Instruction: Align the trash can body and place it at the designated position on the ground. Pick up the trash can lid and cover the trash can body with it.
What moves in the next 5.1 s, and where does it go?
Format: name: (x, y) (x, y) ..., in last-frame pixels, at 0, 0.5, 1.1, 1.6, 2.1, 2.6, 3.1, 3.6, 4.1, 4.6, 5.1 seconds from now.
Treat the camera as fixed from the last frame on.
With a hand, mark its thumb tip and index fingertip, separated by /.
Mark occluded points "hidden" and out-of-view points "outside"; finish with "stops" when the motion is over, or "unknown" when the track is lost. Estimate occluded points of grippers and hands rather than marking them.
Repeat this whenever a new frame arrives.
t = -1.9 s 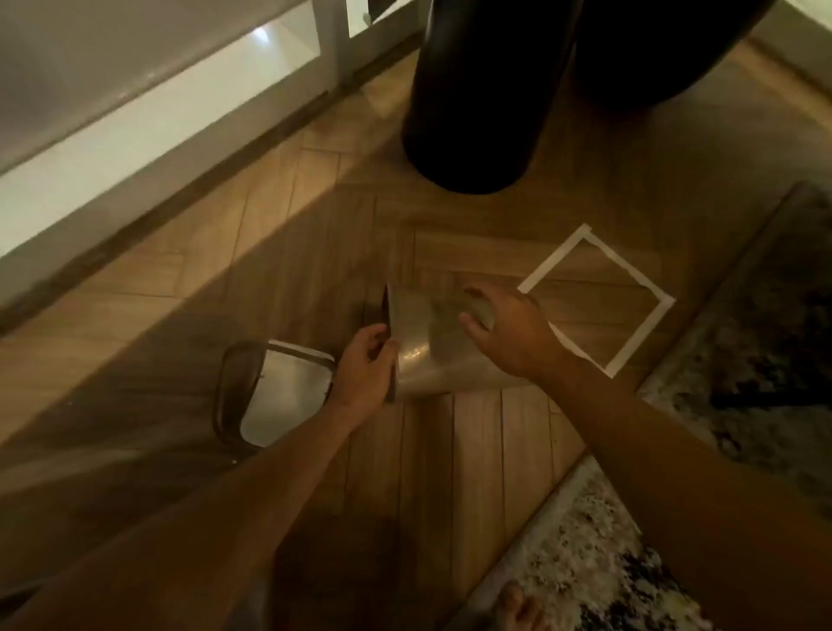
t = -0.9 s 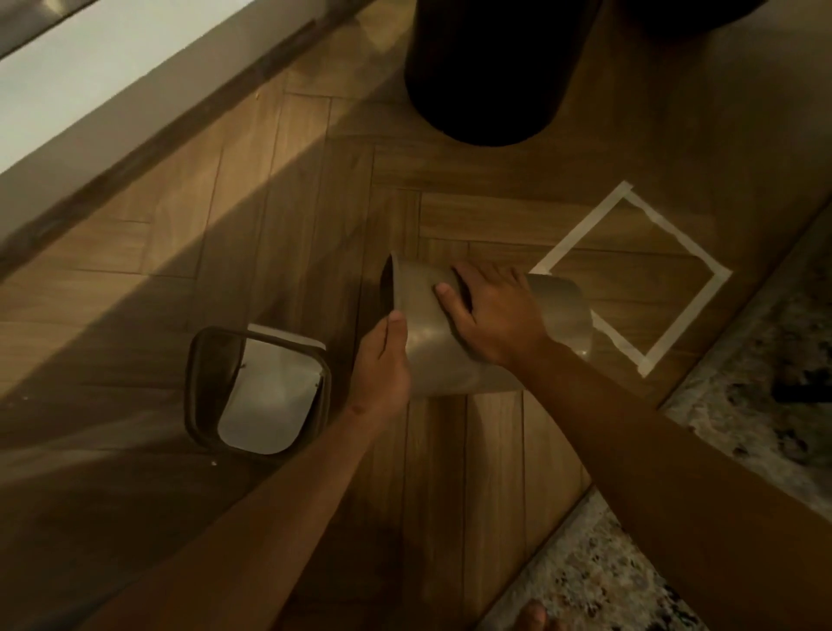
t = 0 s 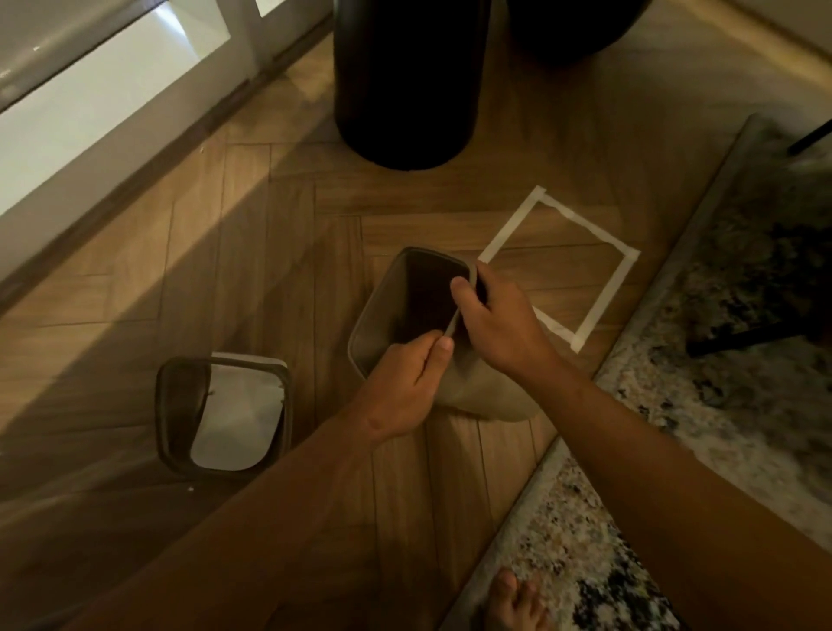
beige trash can body: (442, 338) (461, 335) (469, 339) (454, 368) (471, 397) (476, 406) (463, 409) stops
trash can lid with white swing flap: (226, 416) (226, 416) (226, 416) (226, 416) (226, 416) (226, 416) (226, 416) (226, 416) (206, 423) (216, 423) (174, 388)
left hand: (448, 337)/(455, 363) (416, 307)/(407, 271) (394, 298)/(409, 275) (376, 322)/(384, 290) (397, 350)/(408, 321) (406, 358)/(421, 328) (373, 365)/(371, 326) (166, 365)/(170, 326) (147, 393)/(143, 375) (165, 374)/(180, 373) (97, 309)/(114, 290)
right hand: (458, 276)/(446, 282) (513, 286)/(492, 287) (560, 300)/(527, 306) (557, 336)/(527, 355) (576, 370)/(549, 383) (577, 383)/(551, 389) (561, 360)/(577, 338) (282, 338)/(316, 293) (239, 382)/(273, 360) (250, 397)/(276, 391) (231, 376)/(253, 345)

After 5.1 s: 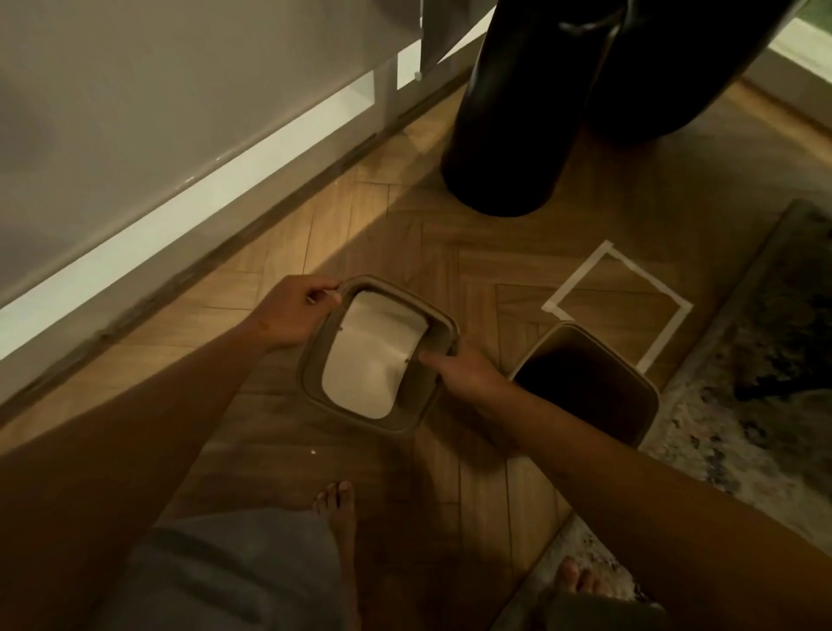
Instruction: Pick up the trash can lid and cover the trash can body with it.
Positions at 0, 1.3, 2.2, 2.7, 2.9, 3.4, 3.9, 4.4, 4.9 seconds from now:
trash can lid with white swing flap: (377, 355) (670, 374) (619, 380) (593, 398) (588, 398) (586, 399) (598, 400) (594, 400) (603, 401)
left hand: (338, 294)/(342, 283) (659, 329)/(615, 287) (609, 345)/(578, 305) (545, 335)/(545, 339) (520, 358)/(524, 346) (519, 359)/(518, 366) (523, 419)/(523, 354) (533, 427)/(527, 366) (638, 336)/(613, 305)
right hand: (419, 352)/(423, 334) (704, 387)/(687, 363) (673, 440)/(650, 422) (630, 467)/(625, 434) (628, 465)/(620, 442) (630, 467)/(614, 452) (588, 478)/(638, 425) (586, 486)/(635, 429) (683, 368)/(671, 351)

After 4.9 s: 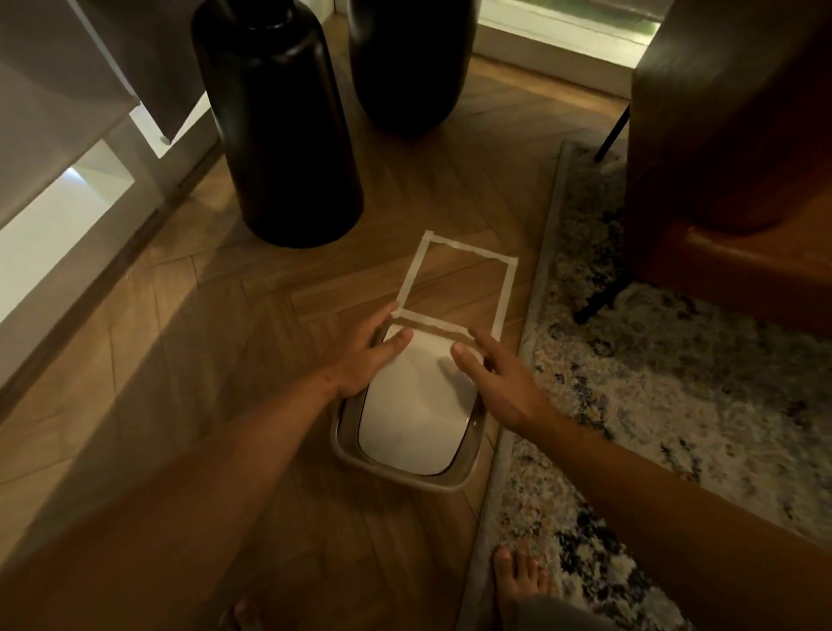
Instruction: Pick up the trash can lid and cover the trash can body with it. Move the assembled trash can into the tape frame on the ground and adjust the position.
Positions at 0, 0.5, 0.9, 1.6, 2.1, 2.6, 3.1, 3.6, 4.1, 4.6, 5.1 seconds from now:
beige trash can body: hidden hidden hidden hidden hidden (444, 342) (479, 293) (492, 248) (502, 210) (502, 211) (502, 243)
trash can lid with white swing flap: (413, 403) (415, 400) (413, 400) (417, 401) (421, 387) (452, 293) (476, 245) (498, 188) (505, 156) (504, 155) (496, 200)
left hand: (411, 330)/(401, 303) (418, 340)/(412, 327) (416, 340)/(389, 312) (377, 455)/(350, 357) (391, 450)/(365, 369) (428, 344)/(403, 284) (454, 289)/(431, 237) (475, 227)/(456, 184) (477, 170)/(441, 154) (465, 177)/(447, 159) (445, 220)/(427, 205)
right hand: (454, 345)/(466, 324) (435, 347)/(451, 336) (441, 347)/(468, 329) (421, 467)/(497, 389) (410, 462)/(478, 398) (443, 352)/(499, 303) (469, 298)/(519, 255) (491, 235)/(533, 201) (510, 192)/(550, 176) (533, 196)/(548, 189) (538, 237)/(546, 239)

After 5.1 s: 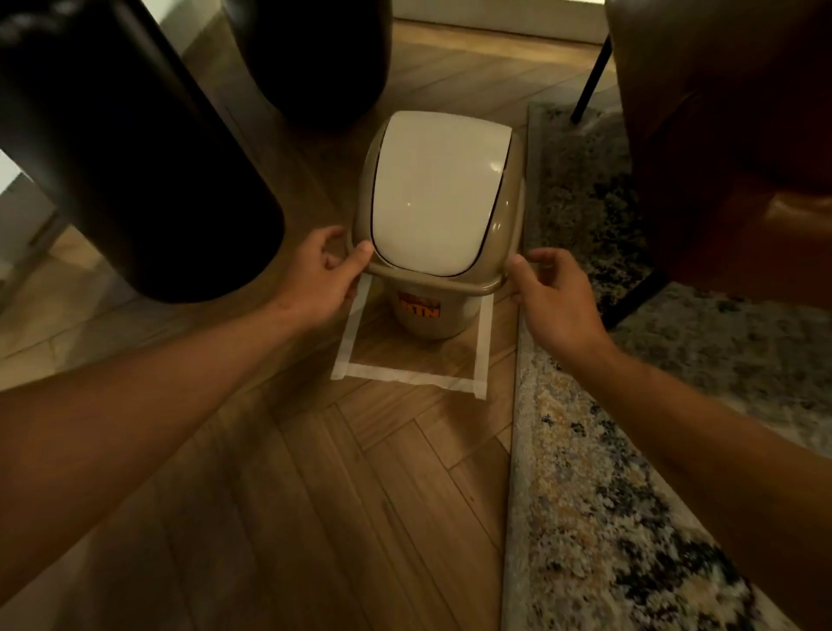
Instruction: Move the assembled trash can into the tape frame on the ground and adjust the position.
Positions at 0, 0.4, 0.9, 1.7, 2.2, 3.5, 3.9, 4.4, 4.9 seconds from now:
trash can lid with white swing flap: (439, 199) (459, 185) (453, 189) (437, 192) (435, 188) (435, 190) stops
left hand: (364, 244)/(339, 223) (368, 221)/(345, 200) (370, 234)/(360, 202) (382, 262)/(344, 216) (414, 243)/(360, 167) (408, 258)/(374, 188) (405, 264)/(375, 192) (408, 279)/(354, 213) (402, 265)/(381, 236)
right hand: (515, 250)/(527, 248) (525, 234)/(543, 223) (507, 253)/(526, 230) (512, 234)/(515, 201) (427, 248)/(517, 171) (447, 270)/(496, 201) (449, 272)/(492, 205) (436, 297)/(493, 237) (447, 287)/(476, 247)

